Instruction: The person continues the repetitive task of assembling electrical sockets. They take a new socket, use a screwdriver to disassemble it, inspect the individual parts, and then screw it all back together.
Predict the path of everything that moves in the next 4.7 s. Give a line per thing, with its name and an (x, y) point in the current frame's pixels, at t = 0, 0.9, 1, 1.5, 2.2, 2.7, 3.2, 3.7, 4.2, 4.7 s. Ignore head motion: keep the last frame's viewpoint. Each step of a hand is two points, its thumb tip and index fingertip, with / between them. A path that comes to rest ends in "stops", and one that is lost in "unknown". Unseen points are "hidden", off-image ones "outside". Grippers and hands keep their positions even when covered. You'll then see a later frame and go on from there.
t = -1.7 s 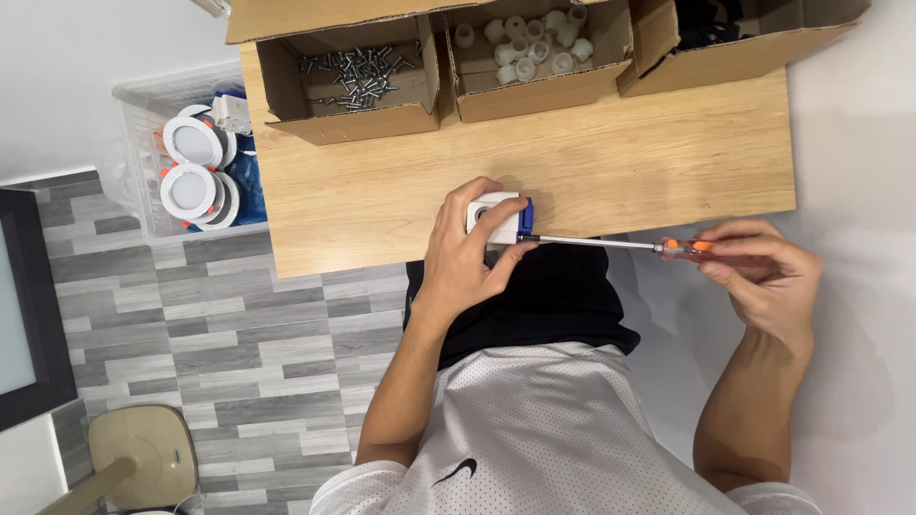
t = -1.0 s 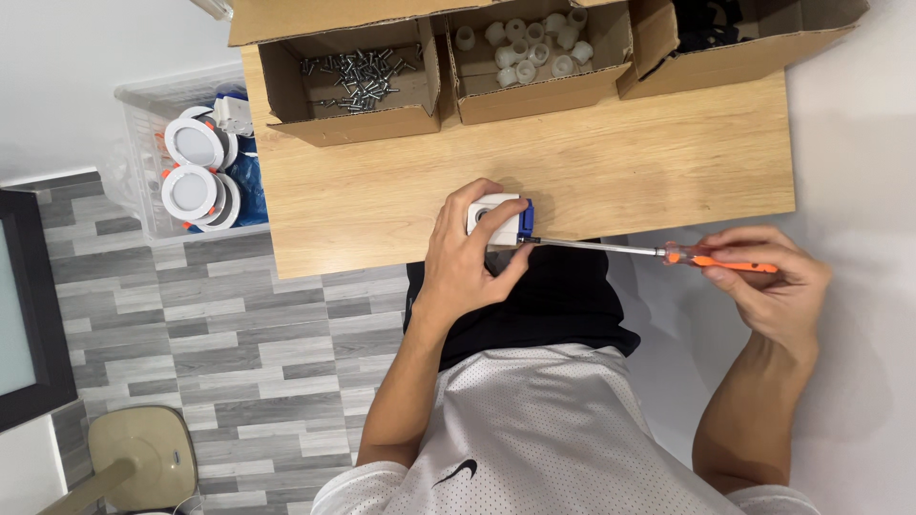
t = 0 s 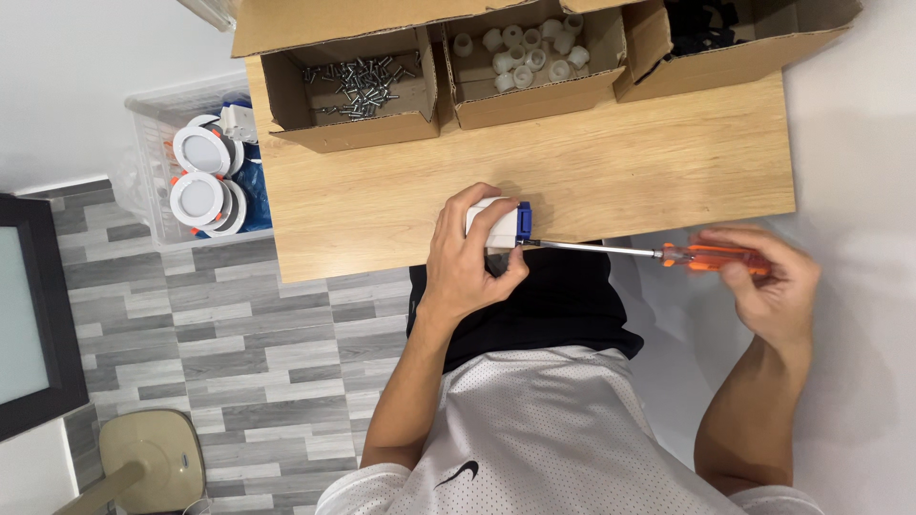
orange-handled screwdriver: (663, 255) (672, 253) (674, 254) (694, 242) (699, 236) (678, 236) (662, 241) (654, 245) stops
left hand: (517, 246)/(512, 201) (525, 239)/(513, 202) (526, 240)/(515, 203) (413, 148)/(406, 152) (534, 260)/(511, 199) (528, 255)/(521, 223) stops
right hand: (719, 260)/(709, 238) (714, 271)/(729, 267) (717, 274)/(734, 270) (742, 268)/(759, 264) (770, 267)/(779, 246) (750, 251)/(754, 238) (732, 250)/(732, 237) (715, 246)/(710, 248) (705, 264)/(707, 243) (700, 269)/(711, 257)

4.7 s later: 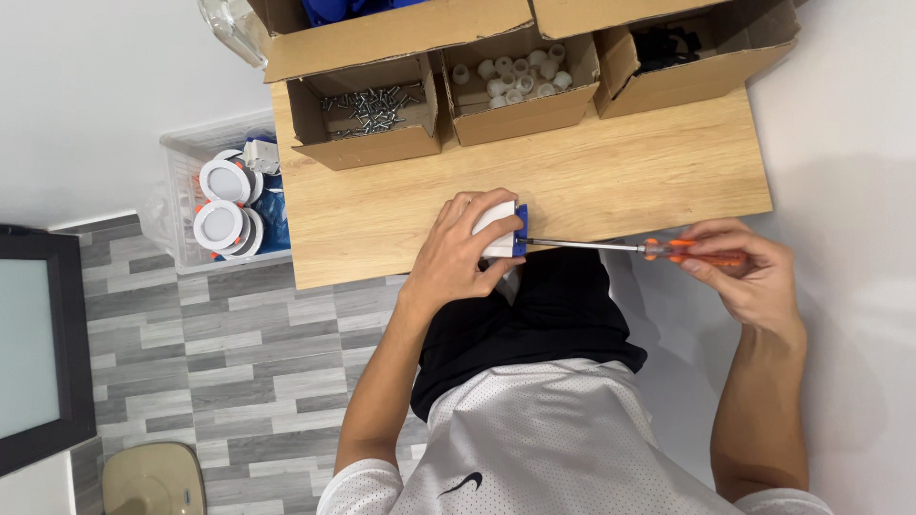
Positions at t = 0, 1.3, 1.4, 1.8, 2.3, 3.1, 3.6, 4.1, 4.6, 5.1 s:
left hand: (521, 255)/(520, 225) (522, 256)/(520, 224) (522, 256)/(519, 225) (523, 255)/(520, 223) (525, 256)/(520, 225) (513, 247)/(521, 225) (514, 247)/(520, 226) (513, 245)/(520, 224) (522, 246)/(526, 224) (527, 226)/(522, 216)
right hand: (686, 265)/(695, 252) (688, 261)/(697, 246) (686, 264)/(699, 249) (690, 231)/(679, 241) (686, 264)/(700, 249) (692, 251)/(687, 231) (686, 264)/(702, 244) (682, 266)/(693, 253) (685, 269)/(703, 262) (698, 265)/(719, 257)

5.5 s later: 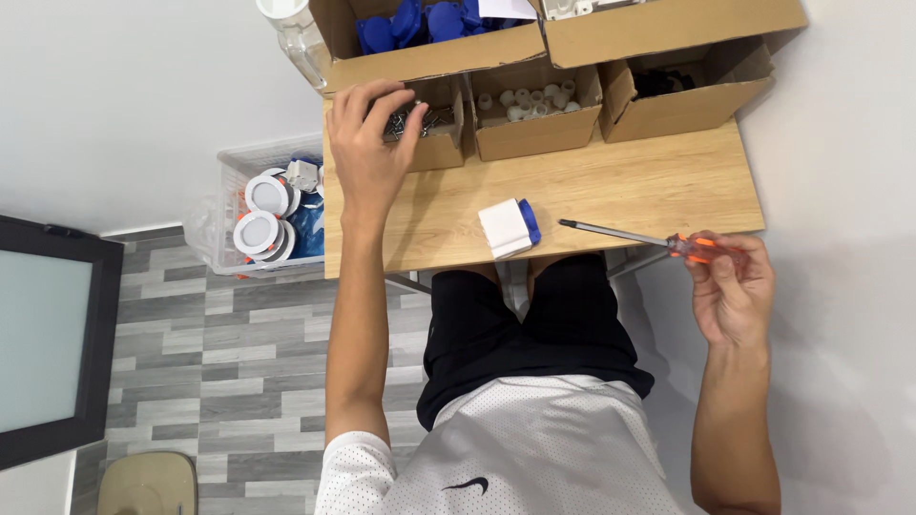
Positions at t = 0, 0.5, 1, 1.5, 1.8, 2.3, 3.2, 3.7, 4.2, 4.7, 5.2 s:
white and blue electrical socket: (508, 227) (512, 221) (509, 210) (513, 212) (513, 210) (513, 211) (516, 218) (524, 228) (534, 225) (527, 212) (515, 221)
orange-handled screwdriver: (666, 243) (685, 234) (659, 232) (647, 240) (645, 233) (645, 233) (638, 239) (640, 234) (640, 231) (633, 236) (636, 239)
left hand: (424, 104)/(414, 99) (537, 243)/(518, 198) (525, 234)/(525, 206) (536, 233)/(534, 206) (534, 232)/(535, 209) (534, 233)/(538, 210) (534, 237)/(542, 214) (540, 241)/(547, 215) (543, 238)/(553, 215) (540, 232)/(551, 212) (533, 233)/(543, 215)
right hand: (719, 256)/(722, 245) (755, 233)/(737, 235) (733, 227)/(720, 232) (713, 235)/(709, 236) (710, 227)/(707, 230) (705, 220)/(701, 228) (698, 224)/(676, 225) (685, 252)/(697, 234) (679, 227)/(684, 214) (684, 219)/(673, 220) (685, 227)/(673, 229)

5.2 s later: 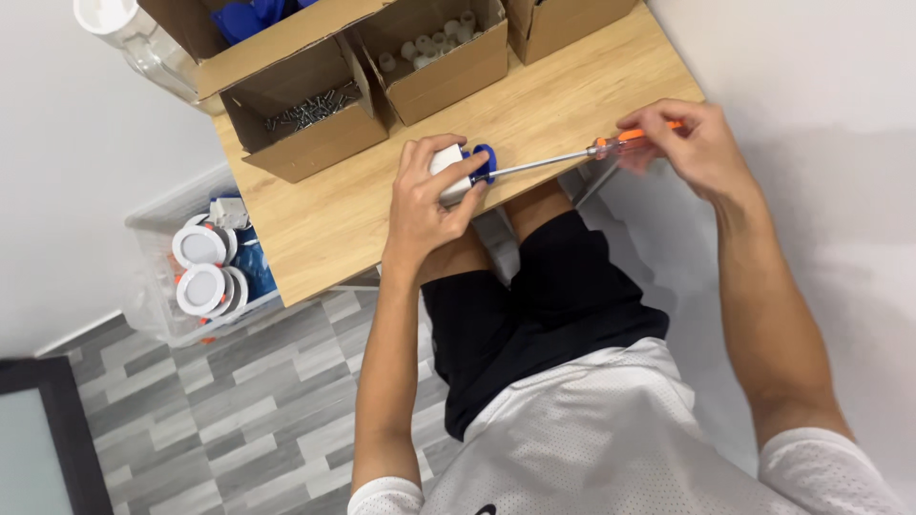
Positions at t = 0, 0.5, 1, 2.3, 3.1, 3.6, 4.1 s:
orange-handled screwdriver: (588, 152) (596, 144) (590, 142) (597, 139) (604, 130) (598, 116) (586, 95)
small metal screw: hidden hidden hidden hidden (486, 168) (453, 160) (306, 102)
left hand: (484, 179)/(487, 156) (477, 183)/(488, 154) (478, 182)/(490, 155) (481, 181)/(493, 159) (483, 175)/(484, 171) (453, 161)/(452, 159) (317, 97)/(310, 104)
right hand: (633, 121)/(622, 129) (639, 146)/(643, 119) (635, 125)/(636, 113) (641, 132)/(642, 119) (649, 128)/(660, 116) (646, 112)/(658, 99) (637, 91)/(645, 78)

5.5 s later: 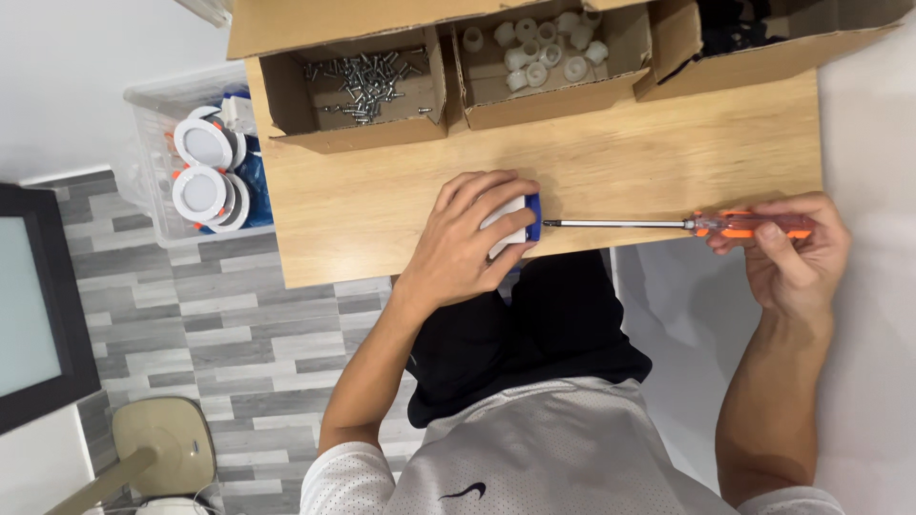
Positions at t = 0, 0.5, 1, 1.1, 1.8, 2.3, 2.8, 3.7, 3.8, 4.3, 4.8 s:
orange-handled screwdriver: (684, 225) (676, 234) (674, 232) (675, 231) (667, 230) (666, 234) stops
right hand: (762, 226)/(764, 215) (753, 235)/(755, 222) (752, 227)/(751, 216) (754, 225)/(747, 216) (720, 252)/(738, 225) (726, 241)/(730, 223) (737, 209)/(716, 221) (725, 239)/(727, 223) (723, 244)/(736, 225) (729, 233)/(726, 219) (735, 221)/(718, 219)

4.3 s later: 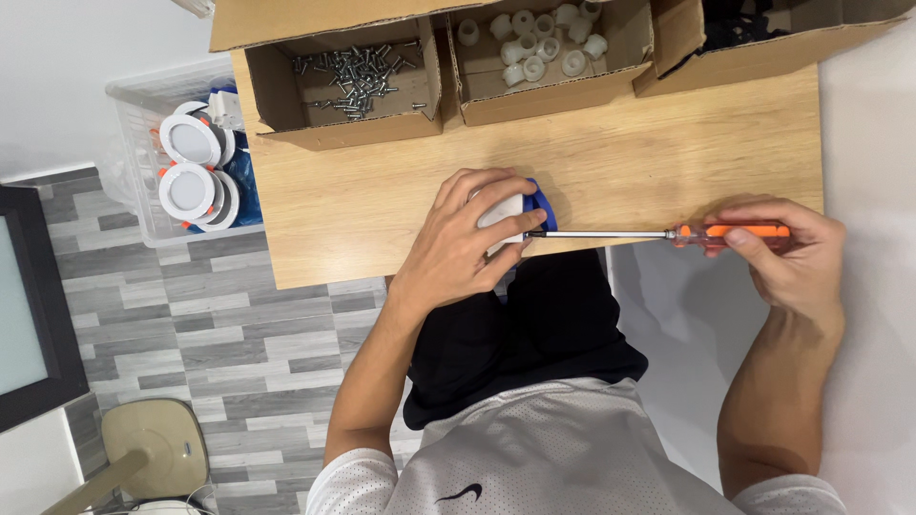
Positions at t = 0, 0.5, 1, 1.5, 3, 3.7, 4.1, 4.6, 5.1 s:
orange-handled screwdriver: (666, 235) (664, 236) (665, 234) (666, 232) (662, 234) (669, 242) (680, 251) (687, 216) (673, 188)
left hand: (530, 235)/(543, 218) (528, 236)/(543, 218) (530, 236)/(543, 219) (528, 237)/(543, 219) (520, 233)/(542, 219) (525, 236)/(541, 223) (535, 240)/(532, 246) (392, 129)/(380, 151) (547, 269)/(542, 182)
right hand: (729, 232)/(726, 219) (735, 220)/(718, 219) (731, 237)/(726, 219) (730, 239)/(737, 225) (742, 215)/(715, 215) (728, 261)/(739, 250) (743, 272)/(753, 262) (736, 237)/(750, 232) (717, 205)/(727, 201)

